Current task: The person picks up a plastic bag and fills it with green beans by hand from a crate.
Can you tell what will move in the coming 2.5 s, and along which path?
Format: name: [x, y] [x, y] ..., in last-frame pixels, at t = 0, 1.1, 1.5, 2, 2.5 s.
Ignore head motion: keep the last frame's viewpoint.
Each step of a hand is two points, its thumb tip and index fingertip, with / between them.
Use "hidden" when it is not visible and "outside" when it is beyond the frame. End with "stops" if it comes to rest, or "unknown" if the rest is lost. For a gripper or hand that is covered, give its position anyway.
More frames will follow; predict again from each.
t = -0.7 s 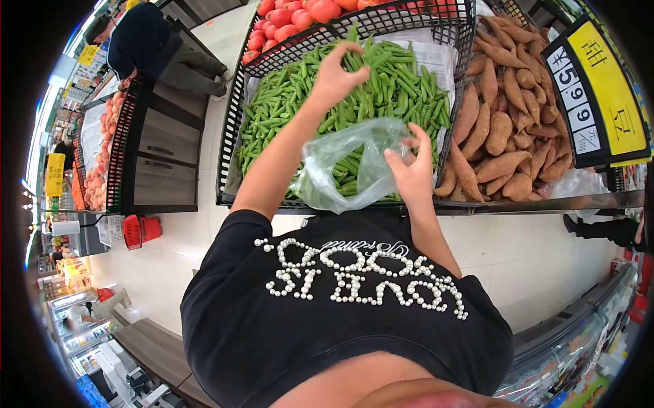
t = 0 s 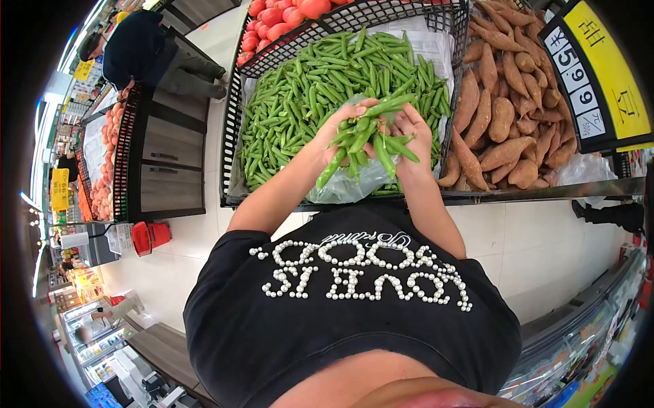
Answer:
clear plastic bag: [349, 171] [359, 152] [369, 147] [363, 147] [356, 151]
handful of green beans: [366, 138] [360, 175] [347, 166] [347, 179] [343, 178]
left hand: [359, 110]/[378, 104] [370, 156]/[374, 157] [350, 127]/[345, 117] [351, 165]/[349, 144] [331, 170]/[337, 151]
right hand: [398, 113]/[397, 99] [415, 115]/[419, 109] [429, 120]/[436, 113] [419, 137]/[423, 130] [395, 193]/[397, 182]

